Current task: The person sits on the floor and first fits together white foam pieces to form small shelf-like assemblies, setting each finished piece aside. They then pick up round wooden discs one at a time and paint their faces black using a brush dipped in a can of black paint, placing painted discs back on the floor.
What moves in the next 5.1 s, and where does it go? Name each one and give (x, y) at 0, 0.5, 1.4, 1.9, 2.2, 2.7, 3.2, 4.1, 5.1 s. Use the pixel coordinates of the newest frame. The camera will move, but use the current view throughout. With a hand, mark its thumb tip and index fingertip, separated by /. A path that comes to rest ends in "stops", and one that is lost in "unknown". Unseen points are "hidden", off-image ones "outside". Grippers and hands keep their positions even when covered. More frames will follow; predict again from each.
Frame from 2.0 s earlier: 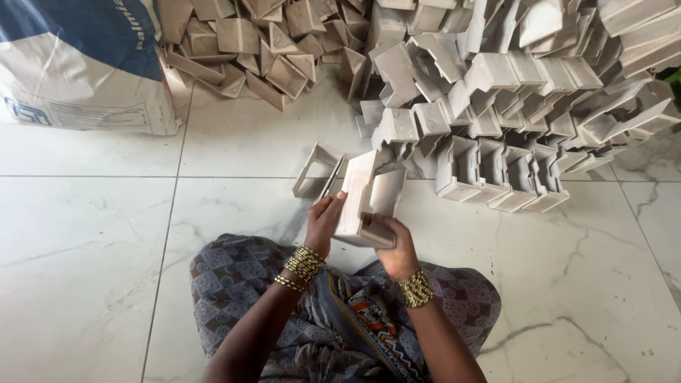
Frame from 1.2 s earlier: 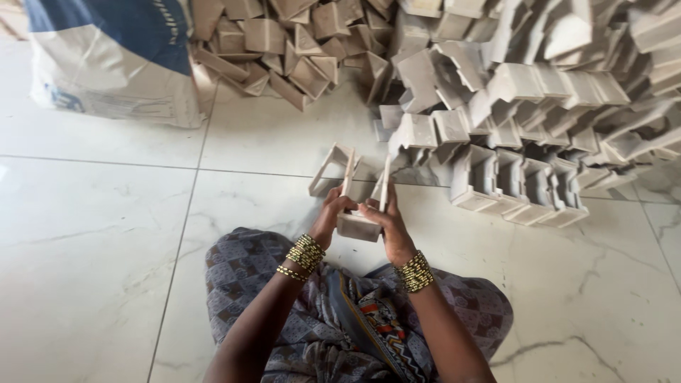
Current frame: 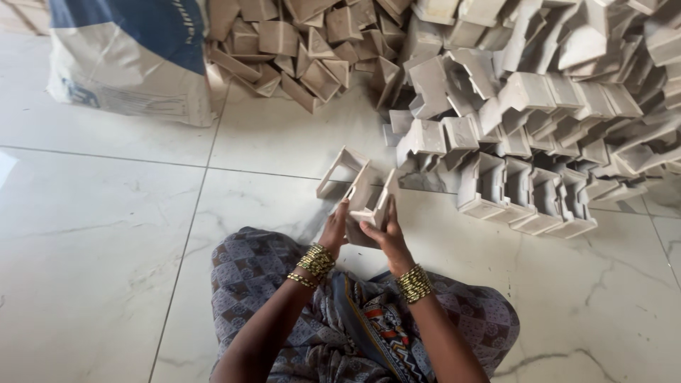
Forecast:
white foam U-shaped piece: (369, 204) (390, 208) (387, 191) (221, 187) (216, 195) (238, 188) (264, 182) (252, 208) (99, 276)
nested white foam pieces: (340, 178) (340, 178) (336, 175) (171, 202) (162, 210) (186, 197) (211, 192) (197, 228) (44, 326)
left hand: (344, 200)/(349, 209) (344, 191)/(342, 177) (337, 172)/(333, 179) (176, 195)/(176, 205) (166, 202)/(168, 209) (198, 197)/(194, 205) (228, 189)/(222, 192) (202, 232)/(186, 217) (59, 345)/(48, 337)
right hand: (366, 219)/(389, 195) (401, 210)/(410, 206) (390, 195)/(405, 187) (213, 182)/(231, 166) (210, 190)/(230, 173) (227, 198)/(247, 178) (256, 189)/(272, 174) (245, 222)/(242, 216) (99, 295)/(94, 290)

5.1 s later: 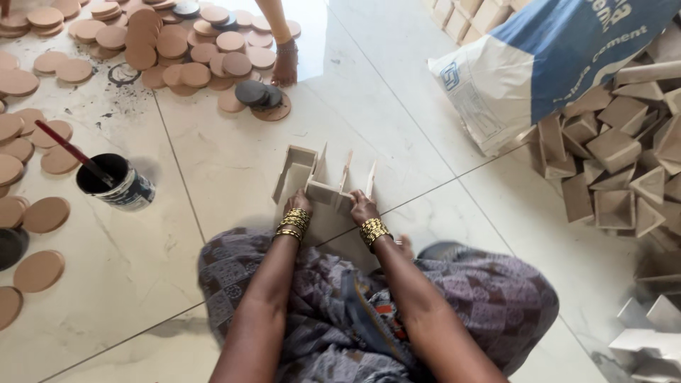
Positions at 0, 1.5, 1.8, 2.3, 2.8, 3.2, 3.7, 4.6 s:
white foam U-shaped piece: (358, 183) (321, 153) (306, 144) (320, 137) (315, 133) (294, 125) (299, 122) (297, 128)
nested white foam pieces: (311, 177) (269, 158) (260, 155) (270, 146) (268, 148) (254, 142) stops
left hand: (305, 193)/(304, 184) (269, 174)/(262, 158) (267, 176)/(256, 163) (274, 170)/(268, 165) (268, 175)/(259, 165) (265, 168)/(253, 155) (267, 163)/(256, 155) (321, 201)/(307, 205)
right hand: (347, 192)/(346, 187) (314, 162)/(311, 160) (303, 153)/(298, 148) (330, 152)/(311, 143) (326, 140)/(310, 139) (303, 139)/(295, 139) (300, 141)/(291, 141) (305, 136)/(302, 140)

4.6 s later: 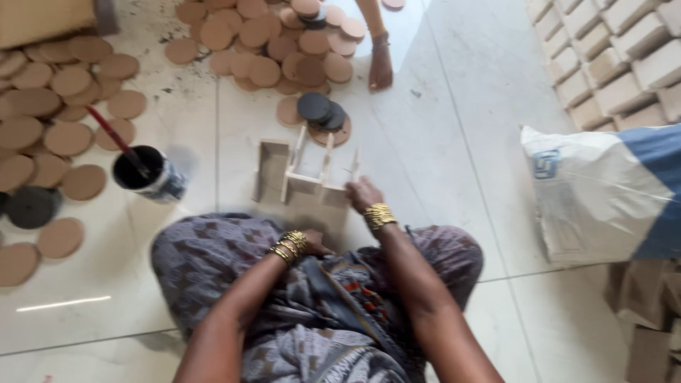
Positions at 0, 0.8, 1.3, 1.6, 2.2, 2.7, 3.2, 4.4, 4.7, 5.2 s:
white foam U-shaped piece: (340, 173) (345, 160) (421, 163) (453, 161) stops
nested white foam pieces: (289, 172) (304, 169) (379, 171) (380, 172) (405, 175) (405, 182) (405, 182) (427, 170) stops
grey-black painted disc: (314, 106) (314, 106) (314, 106) (314, 106) (314, 106) (313, 112) (333, 159) (336, 158) (334, 157) (313, 187)
round wooden base with black centre: (331, 127) (331, 127) (331, 127) (331, 127) (331, 127) (336, 132) (357, 173) (357, 171) (358, 168) (355, 174)
left hand: (339, 259)/(324, 253) (289, 187)/(273, 181) (363, 197)/(351, 177) (326, 186)/(320, 178) (295, 181)/(294, 179) (290, 185)/(290, 183) (297, 189)/(294, 184) (322, 207)/(319, 211) (319, 191)/(320, 194) (293, 172)/(317, 173)
right hand: (346, 185)/(341, 185) (303, 176)/(320, 165) (382, 175)/(401, 158) (350, 169)/(356, 148) (352, 161)/(363, 141) (308, 132)/(312, 100) (336, 187)/(333, 149) (401, 170)/(401, 162) (324, 181)/(340, 141) (307, 212)/(309, 175)

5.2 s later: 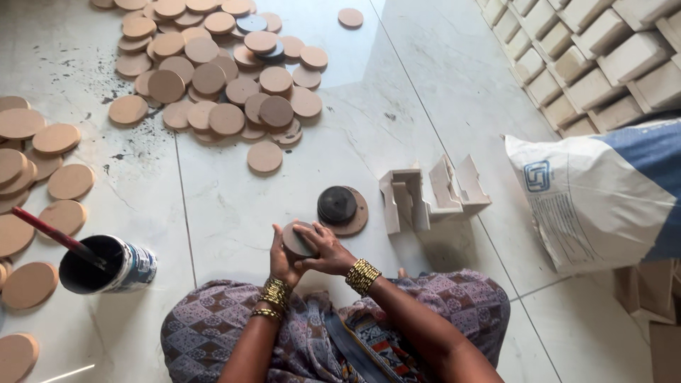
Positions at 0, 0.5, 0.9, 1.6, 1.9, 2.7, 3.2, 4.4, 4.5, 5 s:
grey-black painted disc: (300, 238) (301, 245) (293, 239) (273, 242) (287, 243) (241, 255) (257, 246) (262, 244) stops
black painted disc: (336, 204) (332, 204) (338, 209) (227, 240) stops
round wooden base with black centre: (345, 212) (345, 212) (345, 212) (337, 217) (336, 217) (333, 217) (333, 217) (328, 217) (316, 219) (279, 227)
can of black paint: (107, 265) (107, 265) (107, 265) (107, 265) (107, 265) (99, 267) (171, 212) (344, 154) stops
left hand: (275, 226)/(302, 220) (286, 233)/(292, 223) (266, 225)/(281, 216) (241, 238)/(260, 220) (279, 227)/(281, 225) (222, 257)/(227, 261) (234, 250)/(237, 248) (247, 240)/(248, 236) (246, 242)/(245, 240) (249, 236)/(247, 232)
right hand: (298, 267)/(294, 224) (321, 225)/(339, 184) (330, 222)/(357, 194) (353, 221)/(358, 208) (348, 221)/(352, 203) (105, 314)/(90, 228) (157, 241)/(188, 177) (320, 233)/(347, 205) (308, 234)/(333, 204) (393, 240)/(387, 212)

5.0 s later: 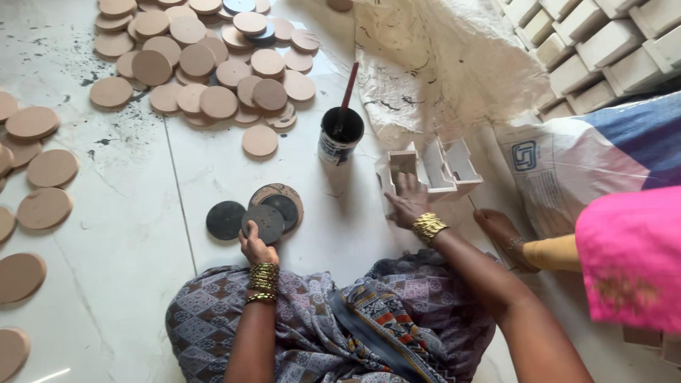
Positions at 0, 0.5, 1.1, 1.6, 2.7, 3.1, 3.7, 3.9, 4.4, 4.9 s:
white foam U-shaped piece: (454, 168) (473, 166) stops
nested white foam pieces: (415, 176) (430, 183) (430, 183) (430, 183) (454, 209) stops
grey-black painted disc: (263, 223) (262, 223) (262, 226) (274, 218) (259, 226) (269, 227) (263, 223) (241, 225) (216, 226) (216, 226)
round wooden base with black centre: (278, 209) (278, 209) (278, 209) (278, 209) (278, 209) (284, 206) (283, 207) (283, 207) (267, 219) (278, 223)
can of black paint: (340, 135) (340, 135) (281, 152) stops
paint-stained woven white sheet: (442, 64) (442, 64) (442, 64) (449, 50) (426, 85) stops
left hand: (247, 217)/(244, 214) (247, 218)/(246, 216) (246, 223)/(244, 221) (260, 217)/(257, 212) (251, 218)/(248, 216) (262, 217)/(256, 218) (256, 220)/(247, 210) (234, 222)/(220, 217) (261, 215)/(239, 207) (293, 228)/(276, 217)
right hand: (389, 218)/(382, 192) (377, 194)/(387, 180) (295, 177)/(314, 131) (417, 96)/(406, 92) (442, 212)/(444, 204) (305, 213)/(304, 201) (296, 107)/(293, 101) (308, 134)/(303, 133) (300, 208)/(293, 198) (298, 206)/(302, 201)

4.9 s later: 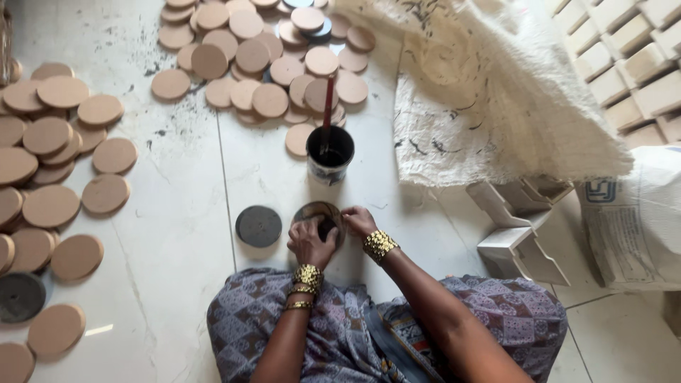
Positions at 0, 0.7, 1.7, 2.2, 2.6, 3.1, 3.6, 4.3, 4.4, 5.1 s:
round wooden base with black centre: (317, 227) (344, 228) (348, 234) stops
can of black paint: (330, 154) (352, 151) (374, 154) stops
red-handled paintbrush: (327, 113) (327, 113) (327, 113) (327, 113) (327, 113) (390, 128) (437, 179) (431, 171) (432, 177) (428, 176)
unpainted wooden disc: (299, 139) (299, 139) (308, 153) (336, 198) (324, 212) (321, 212) (349, 213) (359, 206) stops
left hand: (333, 233)/(316, 221) (352, 253)/(324, 210) (304, 211)/(306, 209) (319, 203)/(328, 186) (311, 216)/(318, 198) (308, 217)/(317, 201) (329, 213)/(353, 196) (339, 203)/(361, 192) (338, 202)/(360, 189) (346, 202)/(365, 199)
right hand: (340, 212)/(344, 206) (333, 161)/(384, 118) (296, 170)/(317, 132) (339, 224)/(352, 171) (391, 127)/(403, 111) (374, 146)/(375, 145) (419, 176)/(422, 170) (414, 181)/(417, 178) stops

